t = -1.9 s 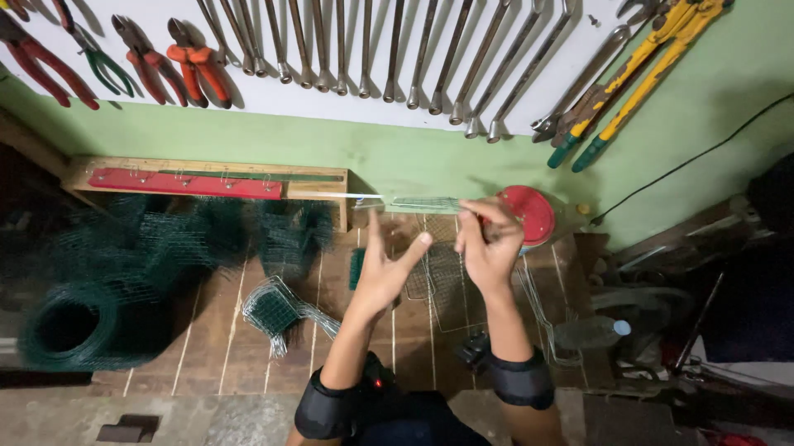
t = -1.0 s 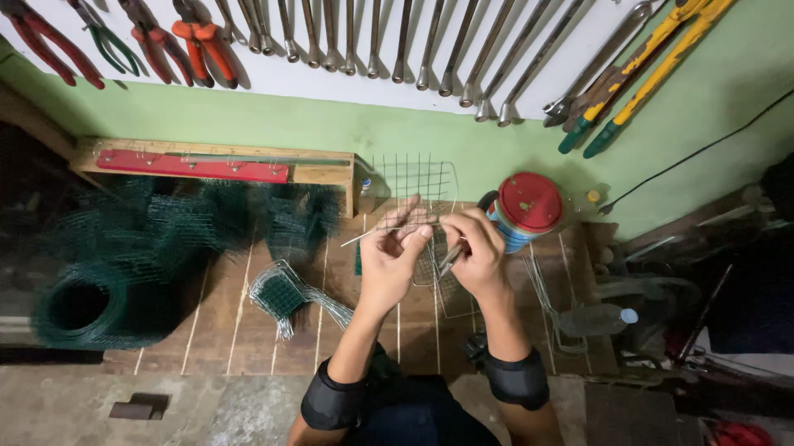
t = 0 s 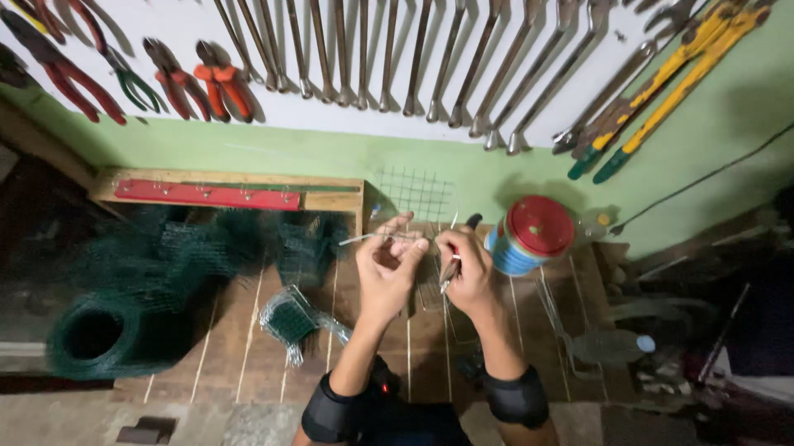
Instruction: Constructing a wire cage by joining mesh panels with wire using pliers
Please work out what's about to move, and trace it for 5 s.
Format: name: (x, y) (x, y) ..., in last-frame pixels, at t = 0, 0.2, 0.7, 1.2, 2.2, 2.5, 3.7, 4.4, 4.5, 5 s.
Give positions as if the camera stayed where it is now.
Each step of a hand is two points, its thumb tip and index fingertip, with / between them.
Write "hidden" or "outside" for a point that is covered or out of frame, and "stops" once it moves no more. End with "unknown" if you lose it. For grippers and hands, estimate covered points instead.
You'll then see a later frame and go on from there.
small green wire mesh panel: (413, 203) (411, 203) (413, 207) (417, 206) (424, 212) (421, 212) (421, 224) (416, 226) (418, 227) (425, 230)
bent silver wire frame: (409, 208) (410, 206) (410, 212) (415, 213) (420, 219) (419, 216) (413, 229) (413, 232) stops
red and black handled pliers: (450, 271) (448, 267) (450, 269) (453, 273) (482, 266) (472, 255) (453, 263) (457, 265) (463, 258) (476, 251)
left hand: (421, 244)/(408, 218) (417, 244)/(405, 218) (419, 248)/(408, 223) (426, 246)/(411, 220) (438, 254)/(421, 232) (437, 250)/(422, 230) (434, 262)/(418, 245) (429, 264)/(416, 247) (430, 267)/(420, 246) (433, 267)/(424, 251)
right hand: (445, 243)/(445, 237) (440, 242)/(440, 237) (440, 245)/(442, 240) (447, 244)/(448, 237) (454, 253)/(459, 244) (455, 247)/(457, 241) (450, 265)/(438, 263) (447, 261)/(451, 254) (444, 263)/(456, 248) (450, 269)/(462, 243)

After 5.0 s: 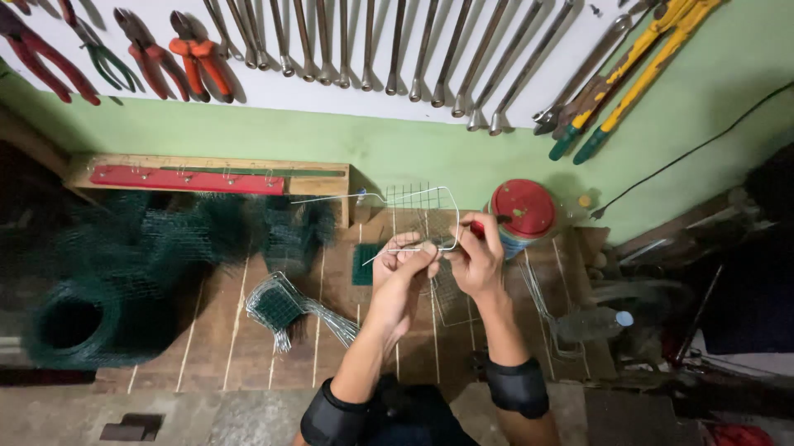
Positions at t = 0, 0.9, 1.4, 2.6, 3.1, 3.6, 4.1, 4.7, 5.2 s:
small green wire mesh panel: (417, 213) (436, 210) (454, 212) (498, 221) (492, 254) (456, 244) (418, 213) (407, 205) (404, 206)
bent silver wire frame: (411, 217) (429, 215) (446, 217) (492, 215) (507, 251) (462, 244) (431, 220) (417, 213) (412, 216)
red and black handled pliers: (469, 233) (479, 238) (495, 243) (551, 259) (557, 249) (506, 252) (465, 254) (453, 258) (445, 265)
left hand: (426, 250)/(417, 235) (457, 244)/(436, 241) (477, 243)/(457, 236) (500, 252)/(491, 235) (479, 262)/(480, 230) (433, 232)/(419, 223) (440, 241)/(436, 219) (432, 238)/(420, 209) (425, 239)/(417, 212)
right hand: (443, 251)/(454, 226) (471, 237)/(476, 241) (492, 240)/(493, 248) (538, 252)/(539, 246) (533, 231)/(528, 229) (486, 246)/(482, 252) (464, 227)/(456, 239) (453, 231)/(446, 248) (448, 240)/(443, 242)

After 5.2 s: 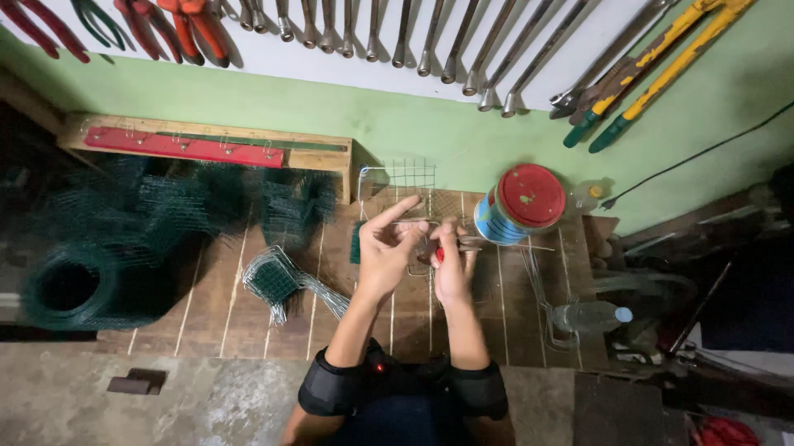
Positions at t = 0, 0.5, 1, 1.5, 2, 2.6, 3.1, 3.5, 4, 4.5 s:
small green wire mesh panel: (404, 191) (386, 190) (391, 193) (390, 195) (388, 197) (391, 199) (396, 205) (403, 204) (409, 199) (431, 207)
bent silver wire frame: (413, 202) (396, 199) (399, 199) (398, 201) (399, 201) (400, 208) (408, 212) (414, 212) (422, 205) (443, 211)
red and black handled pliers: (444, 253) (444, 241) (444, 245) (441, 244) (443, 243) (448, 252) (453, 251) (455, 251) (445, 254) (467, 250)
left hand: (424, 227)/(418, 198) (406, 223)/(399, 197) (411, 228)/(404, 203) (409, 228)/(403, 207) (408, 229)/(402, 206) (412, 235)/(407, 211) (420, 240)/(415, 214) (425, 241)/(420, 215) (436, 234)/(427, 213) (461, 240)/(451, 220)
right hand: (448, 228)/(443, 229) (421, 228)/(422, 218) (425, 229)/(427, 225) (430, 224)/(427, 231) (425, 226)/(421, 223) (429, 233)/(434, 228) (435, 236)/(442, 230) (440, 237)/(442, 232) (457, 241)/(442, 246) (472, 245)/(464, 236)

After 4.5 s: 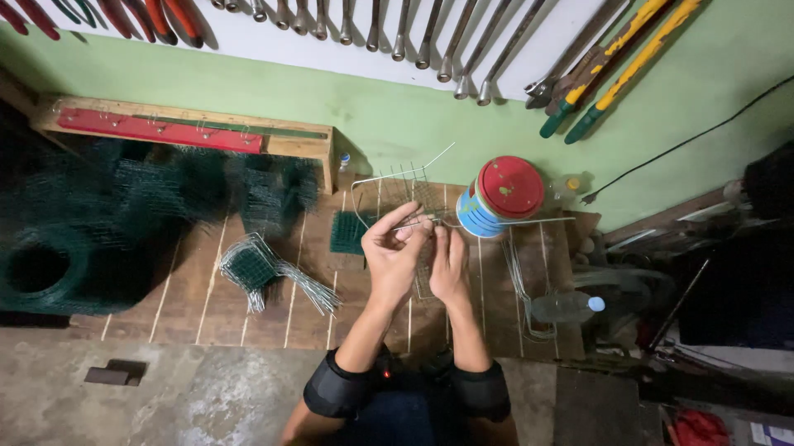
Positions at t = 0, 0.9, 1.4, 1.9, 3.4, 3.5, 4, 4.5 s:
small green wire mesh panel: (399, 193) (415, 203) (418, 194) (415, 190) (431, 188) (427, 186) (425, 186) (438, 195)
bent silver wire frame: (412, 197) (425, 205) (430, 200) (430, 198) (443, 194) (439, 193) (439, 193) (451, 202)
red and black handled pliers: (437, 238) (442, 244) (461, 235) (470, 240) (473, 231) (465, 237) (477, 231) (492, 228)
left hand: (426, 225)/(417, 205) (436, 226)/(432, 210) (444, 227)/(436, 206) (439, 226)/(430, 201) (459, 222)/(453, 202) (456, 219)/(448, 196) (449, 222)/(440, 197) (450, 226)/(447, 203)
right hand: (442, 232)/(435, 224) (450, 227)/(432, 242) (455, 227)/(450, 224) (449, 233)/(457, 218) (474, 224)/(478, 213) (481, 232)/(467, 215) (468, 223)/(471, 214) (471, 227)/(473, 215)

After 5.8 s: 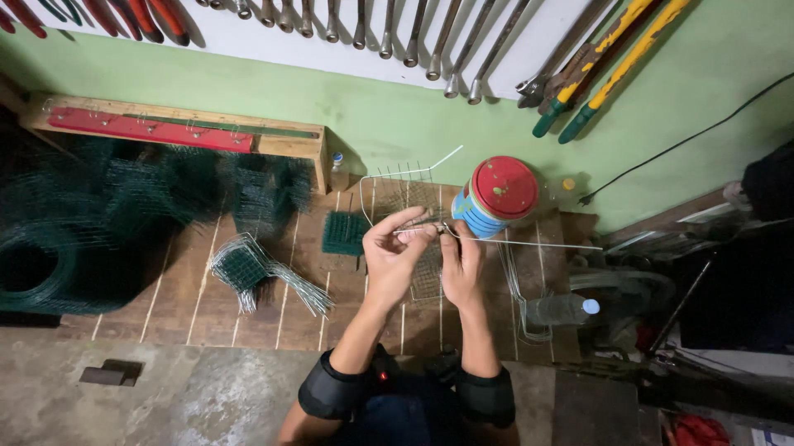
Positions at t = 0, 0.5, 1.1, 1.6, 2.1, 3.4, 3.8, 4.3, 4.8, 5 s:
small green wire mesh panel: (406, 196) (406, 195) (395, 193) (388, 191) (385, 194) (385, 210) (388, 211) (385, 202) (380, 199) (374, 195)
bent silver wire frame: (419, 203) (419, 208) (407, 204) (398, 202) (395, 203) (396, 222) (399, 226) (398, 216) (392, 204) (387, 199)
red and black handled pliers: (454, 238) (449, 242) (448, 246) (438, 243) (428, 238) (446, 215) (445, 214) (444, 217) (425, 239) (420, 240)
left hand: (427, 233)/(422, 210) (418, 235)/(421, 210) (410, 237)/(409, 210) (400, 234)/(399, 209) (394, 231)/(395, 209) (378, 244)/(388, 221) (381, 244)/(394, 223) (389, 239)/(394, 216) (396, 238)/(395, 218) (391, 230)/(388, 207)
right hand: (445, 233)/(442, 233) (436, 237)/(434, 223) (429, 236)/(431, 229) (420, 234)/(423, 229) (415, 233)/(416, 229) (402, 252)/(409, 227) (402, 255)/(413, 232) (406, 240)/(418, 226) (420, 231)/(418, 230) (413, 233)/(409, 232)

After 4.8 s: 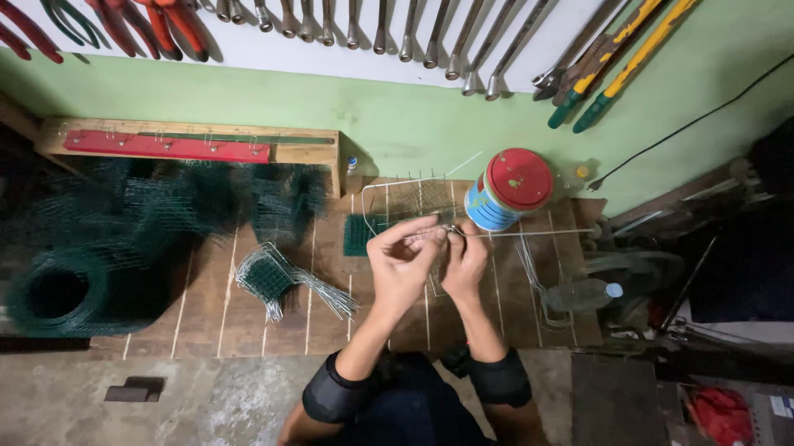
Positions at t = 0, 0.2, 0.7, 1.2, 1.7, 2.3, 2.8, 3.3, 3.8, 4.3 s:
small green wire mesh panel: (414, 201) (408, 197) (409, 190) (429, 186) (443, 182) (447, 175) (467, 183) (466, 186) (454, 185) (445, 183)
bent silver wire frame: (427, 204) (420, 200) (421, 196) (436, 198) (452, 194) (456, 178) (478, 187) (475, 188) (464, 187) (456, 183)
red and black handled pliers: (459, 237) (451, 238) (451, 252) (457, 250) (464, 248) (483, 238) (483, 224) (476, 226) (461, 235) (456, 253)
left hand: (436, 238)/(434, 219) (432, 231)/(426, 209) (430, 233)/(417, 197) (432, 230)/(421, 189) (446, 223)/(433, 184) (447, 212)/(441, 181) (469, 218)/(463, 191) (469, 218)/(462, 196) (464, 214)/(455, 194) (451, 213)/(439, 191)
right hand: (454, 229)/(451, 228) (445, 231)/(440, 230) (457, 229)/(455, 226) (469, 225)/(461, 218) (480, 222)/(471, 219) (502, 219)/(479, 208) (482, 220)/(469, 217) (478, 220)/(463, 220) (475, 227)/(469, 217) (464, 227)/(445, 231)

